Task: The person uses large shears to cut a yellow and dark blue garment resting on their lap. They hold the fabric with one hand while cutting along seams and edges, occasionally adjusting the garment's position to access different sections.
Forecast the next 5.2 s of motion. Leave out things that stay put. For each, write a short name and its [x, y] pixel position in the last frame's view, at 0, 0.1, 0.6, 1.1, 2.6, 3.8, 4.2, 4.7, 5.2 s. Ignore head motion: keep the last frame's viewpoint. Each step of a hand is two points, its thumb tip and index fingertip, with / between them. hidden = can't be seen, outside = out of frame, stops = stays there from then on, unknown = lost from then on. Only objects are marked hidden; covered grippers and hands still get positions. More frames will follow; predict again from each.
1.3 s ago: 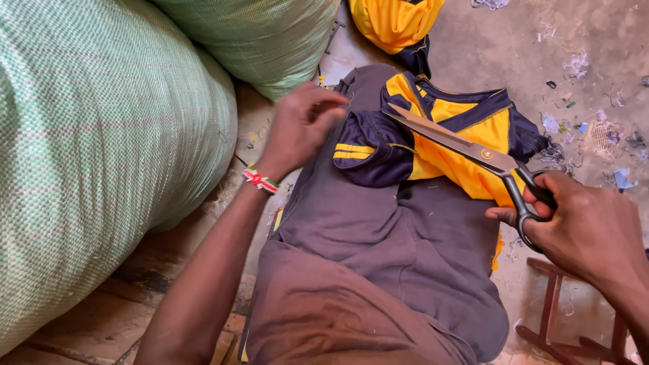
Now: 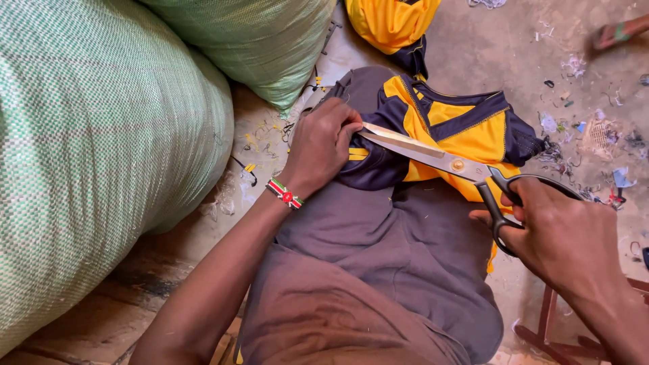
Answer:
large metal shears with black handles: [457, 165] [454, 163] [432, 119] [433, 76] [426, 71] [461, 152] [473, 129] [437, 61] [449, 116]
yellow and dark blue garment: [436, 137] [437, 137] [440, 136] [440, 129] [453, 129] [444, 128] [434, 135] [440, 118] [429, 112]
left hand: [354, 127]/[354, 128] [352, 126]/[351, 128] [375, 180]/[376, 170] [391, 124]/[420, 68] [380, 103]/[385, 110] [374, 100]/[376, 99] [325, 76]/[331, 81] [382, 136]/[394, 122] [373, 97]/[377, 91]
right hand: [476, 218]/[526, 201] [483, 209]/[522, 196] [422, 183]/[430, 179] [413, 146]/[429, 134] [411, 126]/[418, 121] [498, 207]/[519, 204] [478, 185]/[512, 190] [414, 129]/[425, 128] [436, 186]/[453, 181]

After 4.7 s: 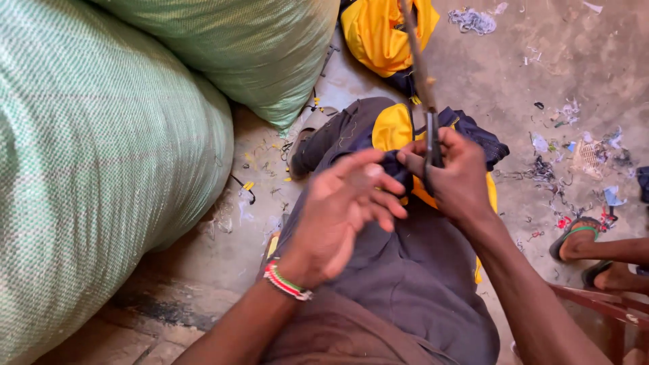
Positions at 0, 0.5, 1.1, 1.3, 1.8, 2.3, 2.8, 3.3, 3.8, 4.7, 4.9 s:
large metal shears with black handles: [426, 93] [439, 148] [462, 199] [454, 191] [435, 191] [440, 194] [439, 193] [449, 194] [447, 197] stops
left hand: [371, 175]/[384, 157] [362, 131]/[367, 124] [389, 170]/[373, 134] [392, 169]/[386, 129] [384, 184]/[379, 173] [384, 162]/[391, 142] [404, 179]/[404, 148] [403, 173]/[404, 130] [406, 181]/[404, 131] [408, 184]/[404, 153] [414, 192]/[417, 161]
right hand: [405, 158]/[416, 157] [427, 217]/[444, 212] [451, 269]/[489, 262] [445, 260]/[482, 246] [429, 269]/[468, 242] [439, 256]/[473, 257] [427, 264]/[470, 250] [439, 261]/[479, 259] [432, 273]/[478, 260] [444, 264]/[484, 265] [440, 270]/[483, 261]

